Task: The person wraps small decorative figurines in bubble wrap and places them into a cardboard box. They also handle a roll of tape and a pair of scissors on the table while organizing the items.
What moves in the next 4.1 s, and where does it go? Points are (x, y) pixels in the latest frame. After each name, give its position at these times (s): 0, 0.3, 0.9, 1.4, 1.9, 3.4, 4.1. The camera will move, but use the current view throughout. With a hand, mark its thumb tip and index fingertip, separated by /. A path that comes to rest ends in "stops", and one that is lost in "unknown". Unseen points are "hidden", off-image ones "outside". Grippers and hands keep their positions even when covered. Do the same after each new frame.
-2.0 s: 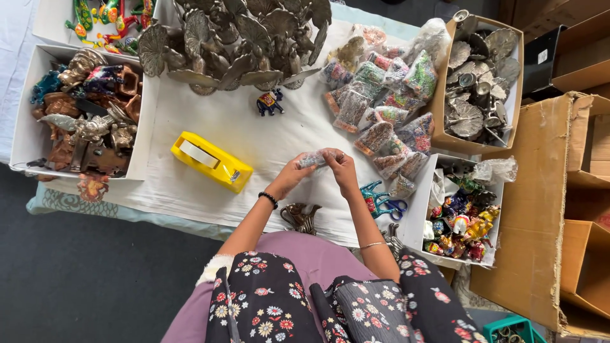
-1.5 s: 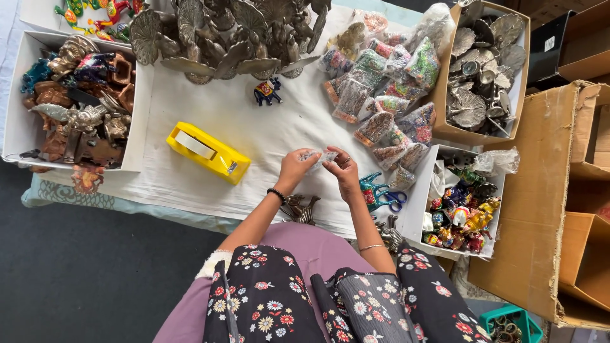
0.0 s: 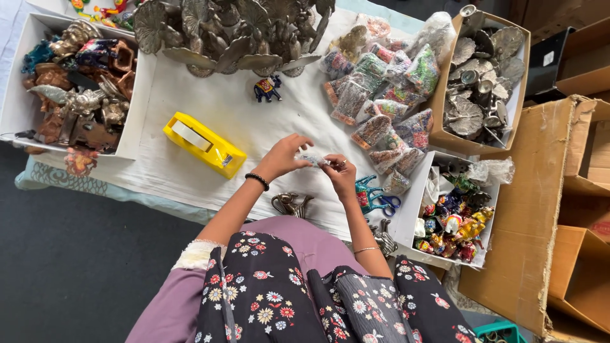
bubble-wrapped teal figurine: (312, 157) (314, 162) (307, 162) (312, 158) (314, 156) (297, 155) (299, 154)
left hand: (310, 164)/(310, 144) (311, 157)/(309, 152) (305, 158)/(305, 147) (307, 162)/(314, 149) (305, 156)/(307, 155) (266, 155)/(278, 152) (286, 157)/(289, 150)
right hand: (321, 164)/(323, 160) (320, 161)/(325, 160) (319, 160)/(323, 158) (322, 162)/(323, 157) (323, 162)/(317, 158) (243, 167)/(246, 165) (306, 145)/(306, 145)

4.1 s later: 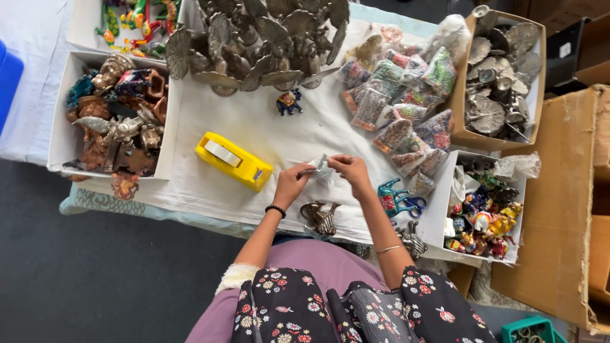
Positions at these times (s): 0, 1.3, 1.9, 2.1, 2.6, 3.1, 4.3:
bubble-wrapped teal figurine: (322, 169) (344, 176) (335, 187) (337, 184) (338, 184) (358, 184) (402, 91)
bundle of white strips: (458, 182) (458, 182) (458, 182) (462, 188) (357, 169) (365, 172) (355, 189)
left hand: (311, 173)/(313, 166) (324, 168)/(325, 148) (318, 167)/(338, 162) (314, 161)/(350, 164) (327, 164)/(354, 160) (353, 165)/(350, 164) (283, 140)/(264, 119)
right hand: (330, 161)/(329, 160) (354, 192)/(358, 183) (423, 199)/(417, 185) (458, 191)/(462, 194) (353, 166)/(360, 150) (378, 176)/(380, 172) (357, 187)/(361, 182)

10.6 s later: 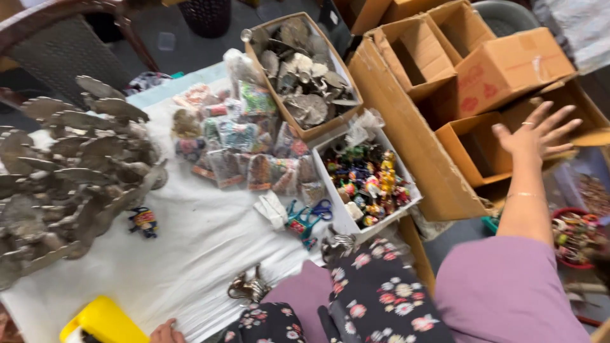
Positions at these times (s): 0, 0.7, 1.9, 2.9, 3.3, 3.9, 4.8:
small orange-brown cardboard box: (478, 150) (497, 149) (197, 206) (191, 228) (207, 240) (200, 239) (193, 233)
left hand: (173, 329)/(175, 317) (177, 319)/(176, 311) (169, 233)/(164, 209) (192, 217)/(191, 182) (166, 179)/(149, 149) (205, 185)/(195, 187) (198, 186)/(182, 181)
right hand: (491, 129)/(546, 108) (492, 145)/(504, 151) (248, 302)/(228, 296) (213, 260)/(215, 223) (229, 277)/(239, 262) (220, 263)/(232, 247) (222, 259)/(230, 256)

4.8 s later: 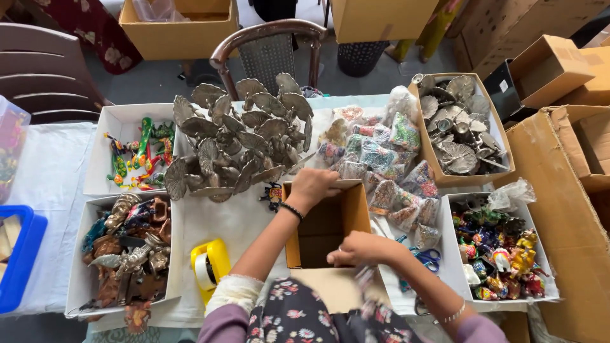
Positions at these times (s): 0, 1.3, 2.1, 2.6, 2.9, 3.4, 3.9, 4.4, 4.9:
small orange-brown cardboard box: (327, 227) (327, 223) (328, 222) (323, 217) (328, 218) (325, 225) (327, 253) (292, 265) (289, 252)
left hand: (337, 191)/(328, 181) (316, 200)/(343, 169) (295, 188)/(316, 165) (267, 206)/(275, 181) (285, 192)/(281, 170) (306, 190)/(306, 176) (289, 200)/(304, 206) (236, 223)/(256, 227) (240, 212)/(261, 208)
right hand: (335, 262)/(340, 263) (361, 225)/(375, 196) (360, 226)/(368, 202) (359, 222)/(376, 187) (347, 255)/(352, 204) (352, 283)/(338, 226) (355, 300)/(351, 270) (334, 307)/(340, 279) (336, 290)/(335, 279)

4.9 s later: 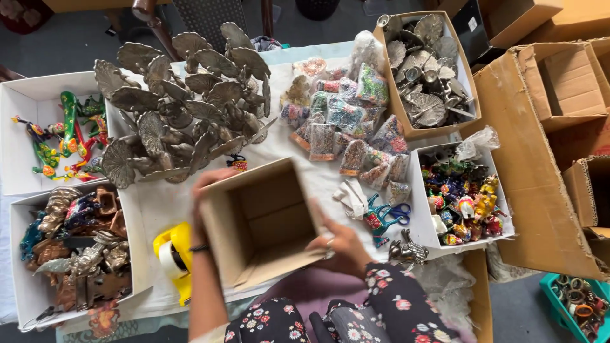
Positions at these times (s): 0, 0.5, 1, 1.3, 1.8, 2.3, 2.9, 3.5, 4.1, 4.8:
small orange-brown cardboard box: (262, 224) (293, 219) (297, 214) (297, 213) (294, 211) (299, 215) stops
bubble-wrapped orange-brown figurine: (354, 157) (354, 157) (357, 143) (375, 124) (308, 164) (269, 218) (269, 220) (268, 223) (279, 228) (270, 225)
left hand: (201, 188)/(225, 179) (241, 182)/(256, 177) (243, 180)/(257, 176) (243, 179)/(257, 175) (243, 177)/(257, 173) (253, 178)/(267, 174) (253, 179)/(266, 176) (252, 179)/(265, 176) (255, 180)/(271, 175) (247, 183)/(262, 178)
right hand: (314, 255)/(313, 245) (362, 222)/(346, 201) (358, 146)/(357, 136) (390, 123)/(394, 116) (338, 120)/(316, 126) (264, 210)/(261, 206) (265, 211)/(262, 207) (265, 212)/(261, 207) (281, 223)/(279, 215) (276, 245)/(278, 227)

